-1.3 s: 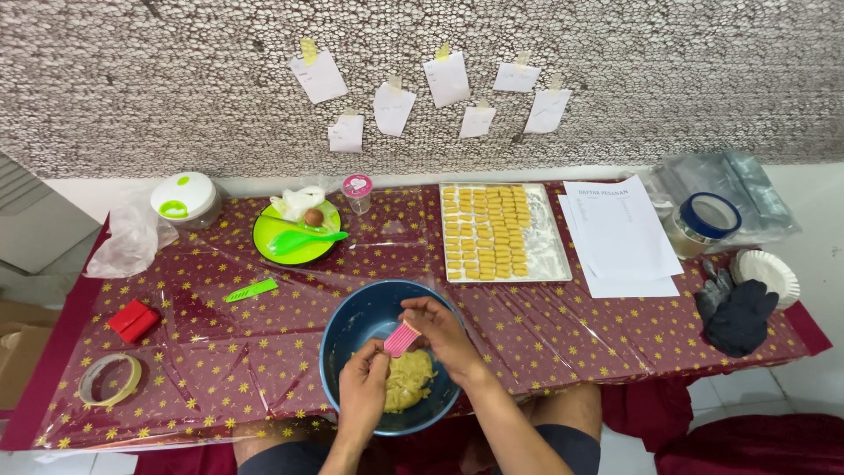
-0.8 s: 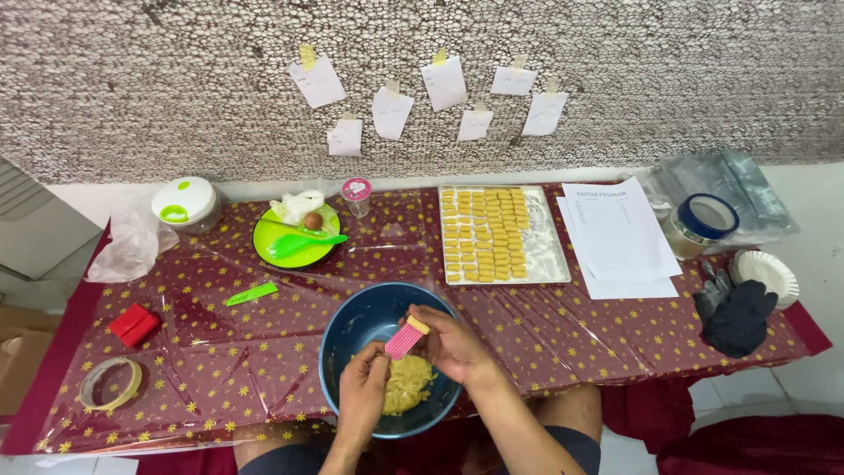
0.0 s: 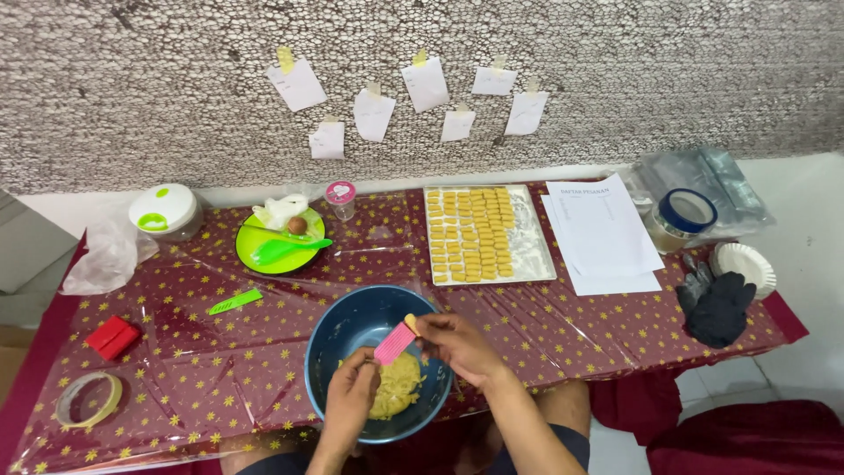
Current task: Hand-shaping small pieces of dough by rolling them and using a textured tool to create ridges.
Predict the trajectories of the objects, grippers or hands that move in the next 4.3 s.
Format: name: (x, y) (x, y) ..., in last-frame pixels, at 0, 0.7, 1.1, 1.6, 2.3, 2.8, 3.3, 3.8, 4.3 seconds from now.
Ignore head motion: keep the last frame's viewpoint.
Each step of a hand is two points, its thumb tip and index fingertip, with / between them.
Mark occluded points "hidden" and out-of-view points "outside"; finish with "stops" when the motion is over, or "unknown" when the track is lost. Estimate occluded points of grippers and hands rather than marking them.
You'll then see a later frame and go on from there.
pink ridged plastic paddle: (394, 343) (367, 335) stops
small yellow dough roll: (411, 323) (437, 301) (397, 255) (411, 247) (510, 233) (512, 227) hidden hidden hidden
left hand: (374, 364)/(385, 365) (352, 362)/(364, 360) stops
right hand: (418, 327)/(407, 328) (440, 303)/(423, 297) (404, 265)/(390, 253) (409, 261)/(405, 249) (514, 234)/(513, 226) (522, 231)/(515, 223) (509, 230)/(507, 220) (482, 232)/(473, 227) (468, 222)/(455, 215)

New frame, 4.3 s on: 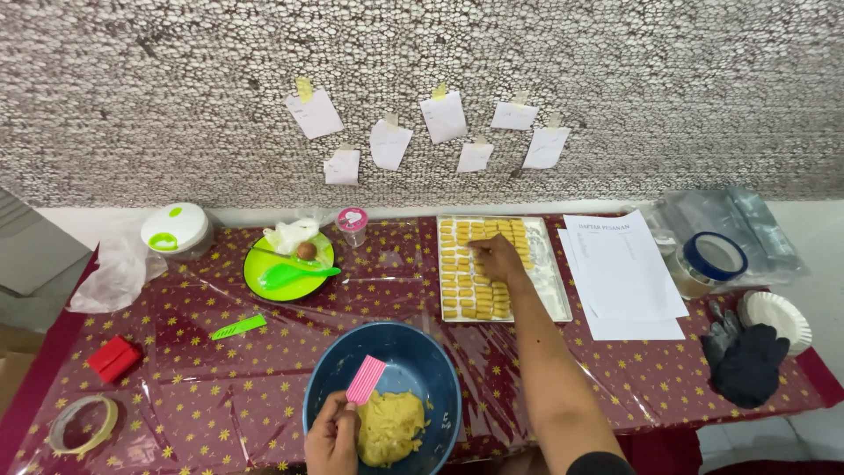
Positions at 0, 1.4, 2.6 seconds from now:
right hand: (480, 256)/(467, 248) (496, 276)/(482, 266) (492, 256)/(478, 238)

